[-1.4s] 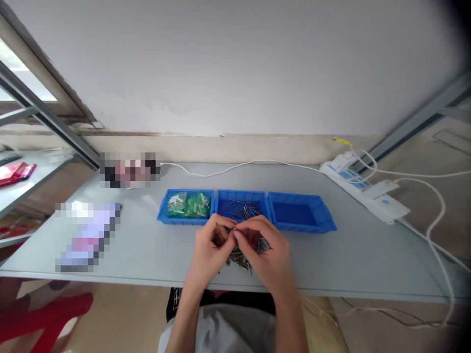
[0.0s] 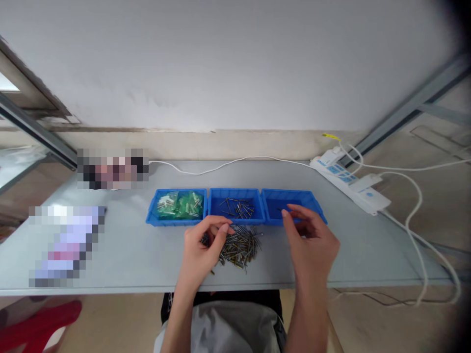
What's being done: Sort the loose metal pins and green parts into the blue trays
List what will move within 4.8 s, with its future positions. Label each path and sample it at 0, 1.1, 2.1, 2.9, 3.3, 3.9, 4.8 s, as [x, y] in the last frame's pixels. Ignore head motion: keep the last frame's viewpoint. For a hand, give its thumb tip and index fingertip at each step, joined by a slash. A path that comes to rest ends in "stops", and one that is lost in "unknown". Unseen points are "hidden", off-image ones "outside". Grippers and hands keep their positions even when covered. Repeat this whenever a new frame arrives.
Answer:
thin metal pin: hidden [228, 243] [226, 229] [230, 227] [235, 231] [239, 232] [241, 219]
left hand: [225, 225]/[230, 226] [217, 220]/[224, 226] [216, 219]/[224, 225] [225, 226]/[223, 230] [233, 233]/[238, 230] [237, 233]/[242, 231] [230, 228]/[233, 212]
right hand: [286, 211]/[289, 206] [233, 245]/[229, 248] [232, 233]/[230, 236] [236, 228]/[235, 233] [236, 232]/[234, 236] [244, 231]/[239, 229] [248, 221]/[245, 221]

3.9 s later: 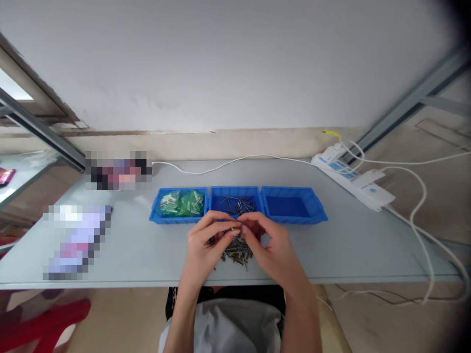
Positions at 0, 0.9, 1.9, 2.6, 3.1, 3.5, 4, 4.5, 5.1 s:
thin metal pin: [238, 227] [239, 215] hidden hidden hidden hidden hidden hidden hidden
thin metal pin: hidden hidden [225, 238] [231, 222] [230, 227] [235, 225] [234, 225] hidden hidden
left hand: [236, 228]/[241, 227] [229, 224]/[232, 209] [202, 215]/[214, 221] [229, 225]/[233, 224] [230, 228]/[231, 233] [231, 227]/[237, 230] [230, 227]/[237, 229] [215, 217]/[221, 211] [199, 214]/[209, 216]
right hand: [243, 227]/[238, 225] [246, 217]/[243, 217] [230, 242]/[227, 244] [236, 224]/[234, 225] [233, 229]/[232, 229] [237, 225]/[235, 227] [237, 228]/[235, 227] [251, 209]/[247, 202] [233, 247]/[226, 244]

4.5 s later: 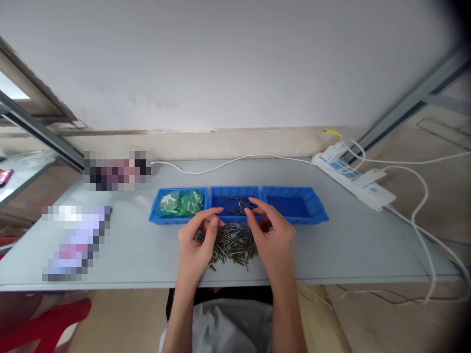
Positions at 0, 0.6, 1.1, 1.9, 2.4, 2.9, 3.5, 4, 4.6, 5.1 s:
thin metal pin: hidden [230, 243] [232, 224] [234, 223] [239, 220] [239, 222] [233, 226] hidden hidden hidden
left hand: [216, 217]/[222, 212] [199, 215]/[210, 217] [218, 221]/[225, 224] [229, 225]/[231, 227] [231, 225]/[230, 226] [233, 226]/[232, 226] [232, 227]/[233, 228] [199, 214]/[206, 213] stops
right hand: [251, 209]/[247, 202] [234, 247]/[227, 245] [244, 224]/[241, 229] [234, 227]/[228, 224] [245, 220]/[238, 216] [243, 223]/[237, 224] [236, 226]/[235, 229] [262, 209]/[257, 210] [232, 240]/[226, 237] [225, 239]/[219, 236]

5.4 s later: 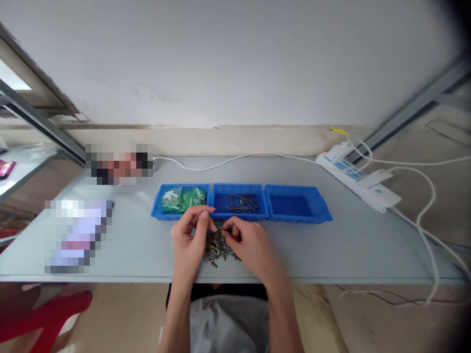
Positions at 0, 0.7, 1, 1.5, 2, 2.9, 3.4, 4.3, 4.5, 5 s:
thin metal pin: [222, 229] [233, 222] [232, 221] [232, 223] [232, 225] [248, 203] hidden hidden hidden hidden
thin metal pin: hidden hidden hidden hidden hidden hidden [232, 227] [231, 220] [228, 220] [239, 219]
left hand: [206, 211]/[212, 211] [230, 224]/[234, 224] [229, 223]/[232, 224] [229, 226]/[230, 228] [229, 227]/[231, 229] [216, 217]/[219, 219] [203, 213]/[205, 232] [231, 221]/[232, 223] [225, 219]/[223, 221] [233, 224]/[235, 225]
right hand: [227, 234]/[223, 234] [237, 226]/[235, 225] [236, 226]/[234, 222] [236, 227]/[234, 227] [235, 228]/[234, 228] [256, 205]/[255, 201] [238, 233]/[231, 228] [238, 223]/[233, 226] [239, 221]/[233, 223] [244, 218]/[238, 220]

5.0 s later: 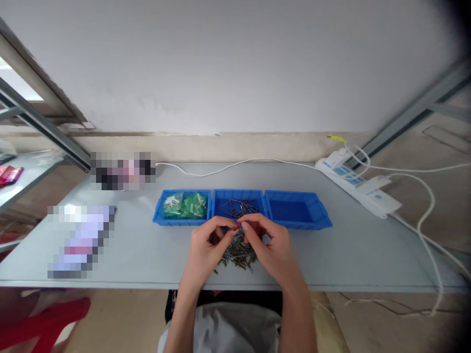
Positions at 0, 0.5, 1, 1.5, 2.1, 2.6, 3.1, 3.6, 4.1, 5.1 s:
thin metal pin: [239, 225] [234, 228] [247, 206] hidden hidden hidden hidden hidden hidden hidden
thin metal pin: hidden hidden hidden [235, 232] [232, 229] [217, 217] [197, 212] [199, 212] [203, 212] [230, 225]
left hand: [233, 230]/[236, 231] [230, 229]/[234, 229] [217, 219]/[222, 218] [205, 216]/[212, 220] [215, 220]/[221, 224] [213, 219]/[216, 217] [196, 214]/[196, 212] [198, 214]/[199, 213] [200, 215]/[201, 213] [226, 224]/[227, 225]
right hand: [244, 223]/[238, 226] [238, 232]/[234, 229] [254, 213]/[251, 207] [240, 238]/[234, 234] [240, 235]/[237, 237] [243, 224]/[238, 211] [243, 225]/[235, 220] [244, 225]/[235, 221] [275, 215]/[272, 209] [244, 225]/[234, 216]

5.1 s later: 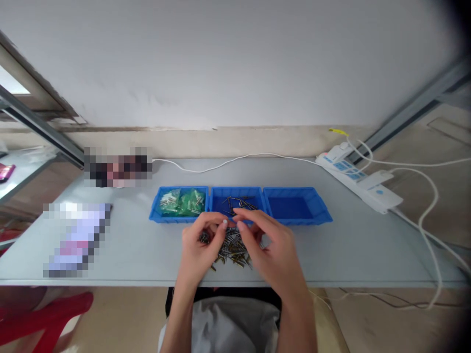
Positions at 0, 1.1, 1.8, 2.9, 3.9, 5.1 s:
thin metal pin: [227, 223] [227, 234] [231, 218] [226, 237] [229, 234] [230, 238]
left hand: [224, 221]/[225, 222] [224, 235]/[225, 234] [226, 223]/[228, 217] [217, 236]/[222, 241] [222, 241]/[227, 247] [221, 238]/[228, 241]
right hand: [242, 222]/[232, 213] [231, 237]/[225, 229] [236, 220]/[234, 219] [236, 237]/[235, 237] [236, 233]/[236, 230] [236, 234]/[236, 239]

